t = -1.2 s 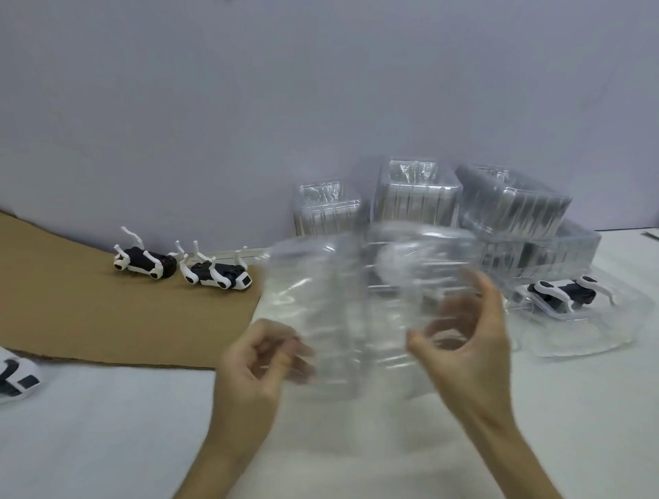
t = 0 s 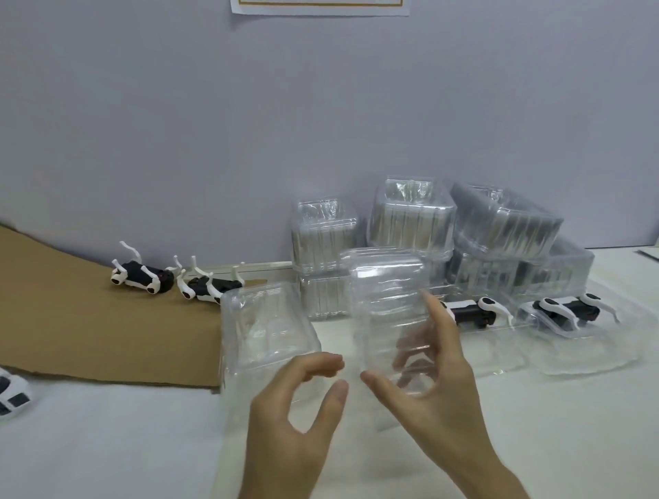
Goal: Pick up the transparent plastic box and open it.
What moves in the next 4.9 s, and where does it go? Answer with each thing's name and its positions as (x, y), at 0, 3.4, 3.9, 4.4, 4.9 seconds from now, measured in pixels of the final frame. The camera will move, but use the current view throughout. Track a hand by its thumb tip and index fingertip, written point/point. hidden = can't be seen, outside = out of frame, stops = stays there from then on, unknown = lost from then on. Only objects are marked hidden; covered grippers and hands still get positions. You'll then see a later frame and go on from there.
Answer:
clear plastic blister tray: (389, 321) (119, 337) (203, 352) (313, 372) (392, 338)
left hand: (339, 385)/(341, 360) outside unknown

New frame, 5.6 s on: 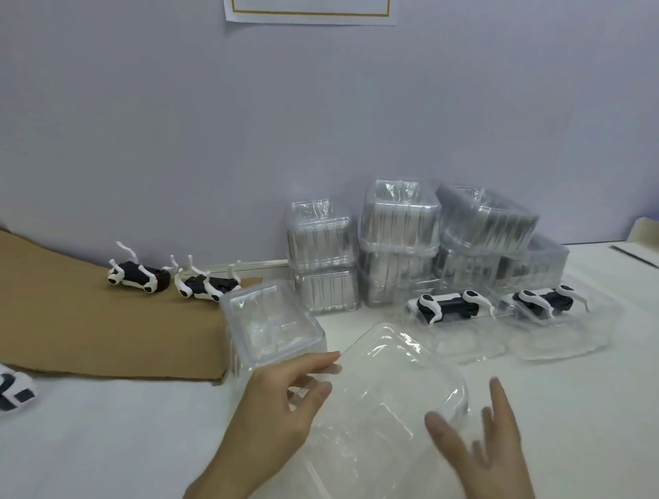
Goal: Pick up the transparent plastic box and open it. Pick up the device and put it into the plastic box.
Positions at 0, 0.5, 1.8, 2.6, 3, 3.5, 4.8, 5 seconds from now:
clear plastic blister tray: (371, 417) (349, 469) stops
black and white robot dog: (208, 285) (208, 285) (384, 358) (375, 361) (360, 358) (355, 358) (328, 410) (332, 411)
left hand: (327, 383)/(343, 356) (242, 310)/(250, 308) (322, 327)/(343, 332) (363, 396)/(354, 313) (344, 372)/(337, 322) (335, 363)/(334, 325) (291, 454)/(296, 398) (285, 457)/(300, 389)
right hand: (414, 429)/(475, 362) (415, 433)/(421, 385) (465, 421)/(456, 377) (392, 402)/(387, 332) (388, 413)/(390, 345) (394, 401)/(390, 330) (346, 380)/(350, 387) (355, 385)/(356, 399)

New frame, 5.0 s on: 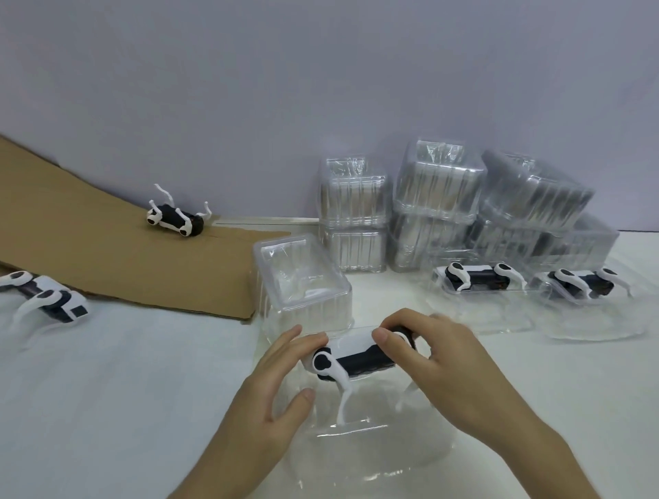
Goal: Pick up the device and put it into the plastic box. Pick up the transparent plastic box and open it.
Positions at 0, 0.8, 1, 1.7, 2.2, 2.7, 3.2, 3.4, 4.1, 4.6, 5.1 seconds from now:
stack of nested clear plastic trays: (302, 287) (302, 287) (302, 287) (302, 287) (302, 287) (302, 287) (302, 287) (302, 287) (293, 283) (286, 286) (308, 290)
clear plastic blister tray: (366, 412) (366, 412) (366, 412) (372, 401) (398, 402) (417, 391) (419, 391) (422, 392) (409, 300) (389, 275) (451, 296)
black and white robot dog: (358, 354) (358, 366) (363, 371) (366, 378) (396, 374) (407, 370) (420, 366) (419, 368) (416, 288) (384, 264) (453, 282)
clear tray containing a robot dog: (480, 282) (480, 282) (480, 282) (480, 282) (480, 282) (480, 282) (480, 282) (480, 282) (480, 282) (480, 282) (559, 281)
clear tray containing a robot dog: (584, 287) (584, 287) (584, 287) (584, 287) (584, 287) (584, 287) (584, 287) (584, 287) (584, 287) (584, 287) outside
left hand: (310, 389)/(329, 331) (309, 386)/(323, 337) (307, 386)/(326, 338) (305, 374)/(294, 338) (358, 434)/(327, 331) (390, 420)/(334, 306) (366, 386)/(333, 323) (400, 441)/(393, 362) (305, 314)/(304, 296) (292, 306)/(295, 297) (310, 314)/(311, 303)
right hand: (385, 331)/(381, 347) (382, 351)/(376, 340) (399, 371)/(393, 334) (403, 365)/(408, 338) (459, 406)/(435, 355) (470, 415)/(465, 331) (462, 370)/(480, 322) (432, 389)/(415, 357) (430, 343)/(428, 299) (382, 287)/(374, 265) (451, 312)/(440, 290)

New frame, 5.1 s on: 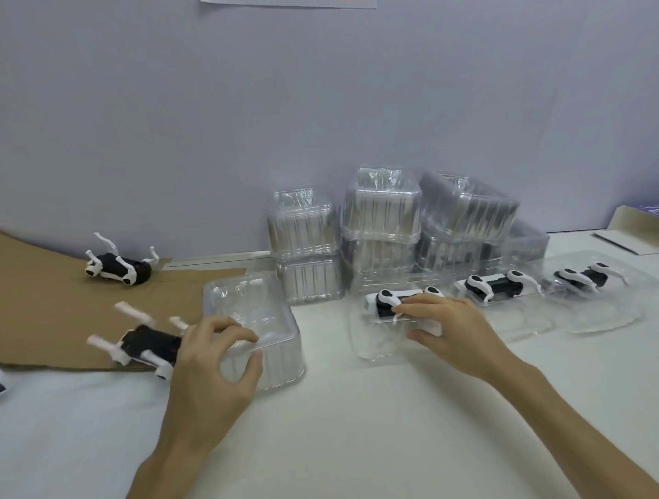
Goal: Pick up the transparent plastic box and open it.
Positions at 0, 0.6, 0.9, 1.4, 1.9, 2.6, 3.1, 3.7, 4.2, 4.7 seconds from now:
stack of nested clear plastic trays: (252, 331) (258, 335) (279, 339) (291, 320) (278, 311) (300, 317) (292, 319) (300, 315) (264, 312) (232, 304)
clear plastic blister tray: (402, 317) (450, 306) stops
black and white robot dog: (402, 302) (450, 292) stops
clear plastic blister tray: hidden hidden hidden hidden hidden hidden hidden hidden (317, 305) (342, 295)
clear tray containing a robot dog: (496, 290) (538, 283) stops
clear tray containing a robot dog: (585, 281) (622, 273) (579, 276) stops
left hand: (259, 356)/(260, 343) (265, 356)/(263, 354) (269, 352)/(268, 341) (252, 345)/(234, 345) (267, 335)/(279, 325) (283, 354)/(282, 359) (285, 352)/(270, 362) (278, 342)/(285, 342) (237, 329)/(250, 336) (187, 332)/(200, 325)
right hand: (407, 332)/(393, 311) (459, 327)/(447, 292) (348, 367)/(334, 330) (293, 348)/(293, 321) (291, 338)/(309, 305) (285, 349)/(293, 323) (284, 346)/(296, 323) (291, 343)/(301, 321) (311, 320)/(315, 303) (357, 293)/(342, 296)

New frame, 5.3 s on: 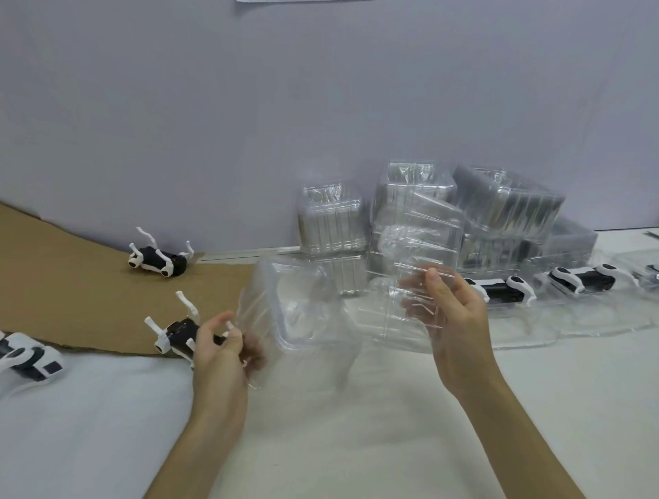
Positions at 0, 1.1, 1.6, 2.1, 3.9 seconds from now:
stack of nested clear plastic trays: (298, 327) (335, 350) (335, 350) (340, 353) (262, 271)
clear plastic blister tray: (412, 273) (297, 249) (196, 282) (186, 289) (155, 279)
clear plastic blister tray: hidden (331, 253) (332, 257) (336, 324) hidden
left hand: (235, 330)/(235, 310) (318, 341)/(307, 343) (152, 304)/(160, 313) (143, 309)/(150, 315) (130, 316)/(138, 291)
right hand: (429, 273)/(414, 272) (336, 328)/(333, 303) (343, 271)/(342, 222) (287, 290)/(311, 308) (208, 308)/(216, 306)

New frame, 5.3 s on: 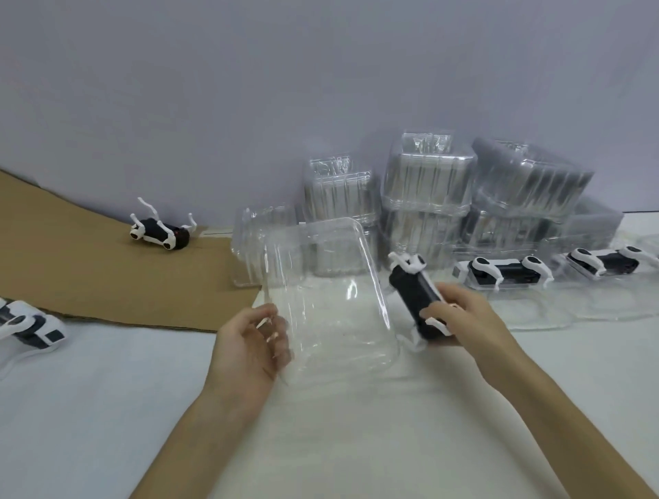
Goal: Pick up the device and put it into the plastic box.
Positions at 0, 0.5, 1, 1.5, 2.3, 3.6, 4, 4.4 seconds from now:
clear plastic blister tray: (329, 300) (339, 377) (390, 377) stops
black and white robot dog: (419, 298) (507, 235) (474, 241) (446, 259) (348, 316) (390, 314) (380, 325) (388, 342)
left hand: (279, 313)/(280, 314) (301, 332)/(312, 337) (296, 340)/(315, 301) (302, 320)/(300, 306) (355, 353)/(328, 278) (338, 333)/(344, 306) (336, 337)/(341, 305) (332, 339)/(338, 304)
right hand: (423, 315)/(411, 296) (495, 255)/(525, 236) (475, 262)/(459, 243) (461, 279)/(437, 256) (376, 328)/(381, 285) (412, 309)/(416, 298) (403, 326)/(409, 322) (409, 340)/(410, 335)

